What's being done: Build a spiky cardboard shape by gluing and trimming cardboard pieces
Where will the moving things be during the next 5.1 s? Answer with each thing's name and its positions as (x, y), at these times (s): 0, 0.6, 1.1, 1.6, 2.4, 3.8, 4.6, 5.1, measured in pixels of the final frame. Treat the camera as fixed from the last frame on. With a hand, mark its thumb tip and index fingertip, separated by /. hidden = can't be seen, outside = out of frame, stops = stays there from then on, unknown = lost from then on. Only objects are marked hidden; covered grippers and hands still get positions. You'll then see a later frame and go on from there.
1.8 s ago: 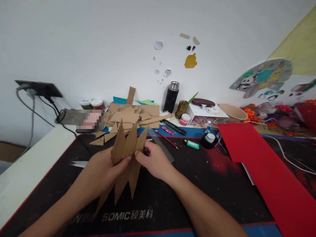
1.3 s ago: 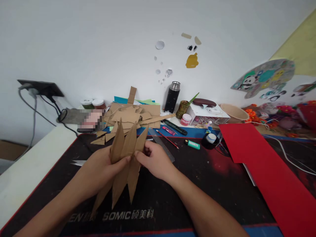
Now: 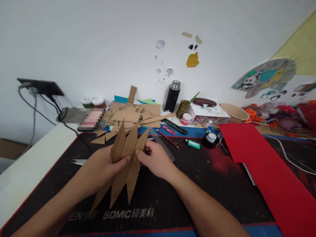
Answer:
spiky three-pronged cardboard piece: (124, 163) (126, 164) (123, 166) (121, 168) (120, 169) (123, 169) (120, 171) (118, 173)
left hand: (131, 155)/(133, 157) (132, 156)/(132, 158) (133, 150)/(132, 143) (132, 152)/(130, 148) (130, 153)/(130, 145) (132, 151)/(132, 147) (131, 154)/(133, 144) (130, 155)/(133, 148)
right hand: (135, 152)/(131, 150) (137, 153)/(131, 149) (134, 154)/(128, 149) (132, 156)/(128, 153) (131, 156)/(127, 155) (133, 155)/(126, 151) (132, 155)/(128, 153) (131, 157)/(126, 155)

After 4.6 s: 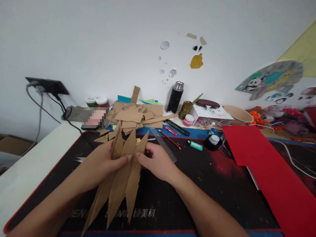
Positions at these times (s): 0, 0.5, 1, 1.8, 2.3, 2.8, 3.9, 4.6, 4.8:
spiky three-pronged cardboard piece: (122, 170) (121, 172) (122, 171) (121, 172) (120, 173) (121, 175) (131, 155) (122, 136) (120, 124)
left hand: (134, 153)/(135, 143) (133, 154)/(135, 148) (133, 153)/(135, 148) (133, 156)/(136, 147) (132, 157)/(135, 149) (134, 157)/(137, 150) (135, 143)/(135, 140) (114, 129)/(112, 125) (111, 129)/(106, 123)
right hand: (135, 154)/(130, 152) (134, 156)/(128, 155) (134, 155)/(129, 153) (135, 155)/(128, 153) (134, 156)/(130, 155) (134, 157)/(130, 156) (134, 150)/(134, 148) (154, 129)/(148, 141) (146, 136)/(145, 142)

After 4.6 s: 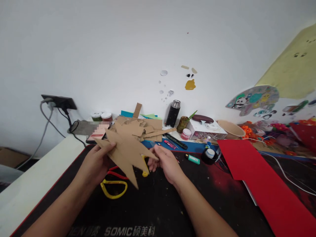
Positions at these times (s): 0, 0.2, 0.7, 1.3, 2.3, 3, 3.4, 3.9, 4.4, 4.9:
spiky three-pronged cardboard piece: (126, 149) (125, 139) (139, 141) (141, 154) (141, 150) stops
left hand: (119, 143)/(117, 139) (116, 143)/(113, 137) (133, 149)/(132, 139) (120, 141)/(128, 144) (144, 173)/(145, 163) (143, 174)/(143, 170) (142, 175)/(143, 171) (144, 177)/(145, 170) (142, 176)/(144, 172) (140, 174)/(140, 174)
right hand: (155, 144)/(149, 155) (148, 150)/(146, 155) (149, 150)/(141, 159) (157, 147)/(160, 167) (145, 155)/(146, 161) (143, 157)/(144, 163) (142, 158)/(141, 159) (143, 158)/(141, 158) (142, 158)/(141, 161) (142, 159)/(141, 161)

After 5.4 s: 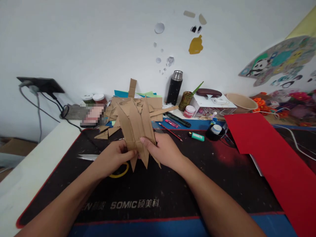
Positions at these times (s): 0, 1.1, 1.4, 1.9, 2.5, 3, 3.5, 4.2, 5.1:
left hand: (140, 153)/(141, 153) (141, 149)/(142, 145) (138, 148)/(140, 144) (139, 145)/(139, 142) (138, 146)/(139, 141) (136, 147)/(138, 142) (135, 143)/(135, 138) (134, 141)/(135, 136) (131, 139)/(132, 135)
right hand: (142, 139)/(141, 142) (140, 139)/(142, 145) (139, 141)/(138, 146) (140, 140)/(138, 141) (140, 141)/(138, 143) (140, 142)/(139, 145) (138, 143)/(139, 147) (138, 143)/(137, 145) (138, 145)/(139, 148)

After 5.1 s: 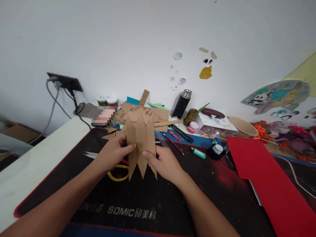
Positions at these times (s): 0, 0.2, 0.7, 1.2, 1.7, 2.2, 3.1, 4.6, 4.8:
spiky three-pronged cardboard piece: (141, 140) (141, 141) (139, 138) (138, 138) (136, 138) (136, 138) (138, 137) (134, 140) (134, 140)
left hand: (139, 145)/(139, 141) (139, 143)/(139, 140) (137, 143)/(136, 138) (136, 139)/(135, 136) (135, 138)/(134, 136) (135, 141)/(135, 137) (133, 134)/(133, 132) (127, 133)/(128, 129) (127, 131)/(128, 129)

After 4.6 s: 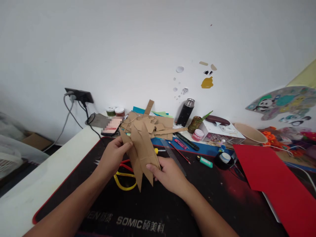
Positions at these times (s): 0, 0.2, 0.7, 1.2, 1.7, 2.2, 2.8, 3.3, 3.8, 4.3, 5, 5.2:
spiky three-pronged cardboard piece: (141, 149) (141, 149) (143, 147) (146, 148) (144, 147) (141, 144) (142, 146) (142, 148) (143, 148) (145, 149) (149, 146) (147, 147)
left hand: (135, 142)/(136, 138) (134, 140)/(135, 138) (142, 144)/(142, 143) (146, 151)/(144, 151) (147, 151)/(144, 148) (145, 148)/(143, 147) (146, 151)/(144, 151) (147, 153)/(146, 153) (146, 154)/(146, 155) (149, 154)/(148, 157) (148, 153)/(146, 153) (145, 155)/(144, 154)
right hand: (147, 165)/(147, 169) (147, 165)/(148, 169) (148, 161)/(150, 166) (149, 158)/(149, 163) (150, 156)/(153, 164) (155, 152)/(156, 160) (148, 158)/(151, 164) (146, 163)/(148, 166) (146, 165)/(146, 166) (148, 165)/(148, 165) (154, 159)/(154, 162) (151, 161)/(152, 165)

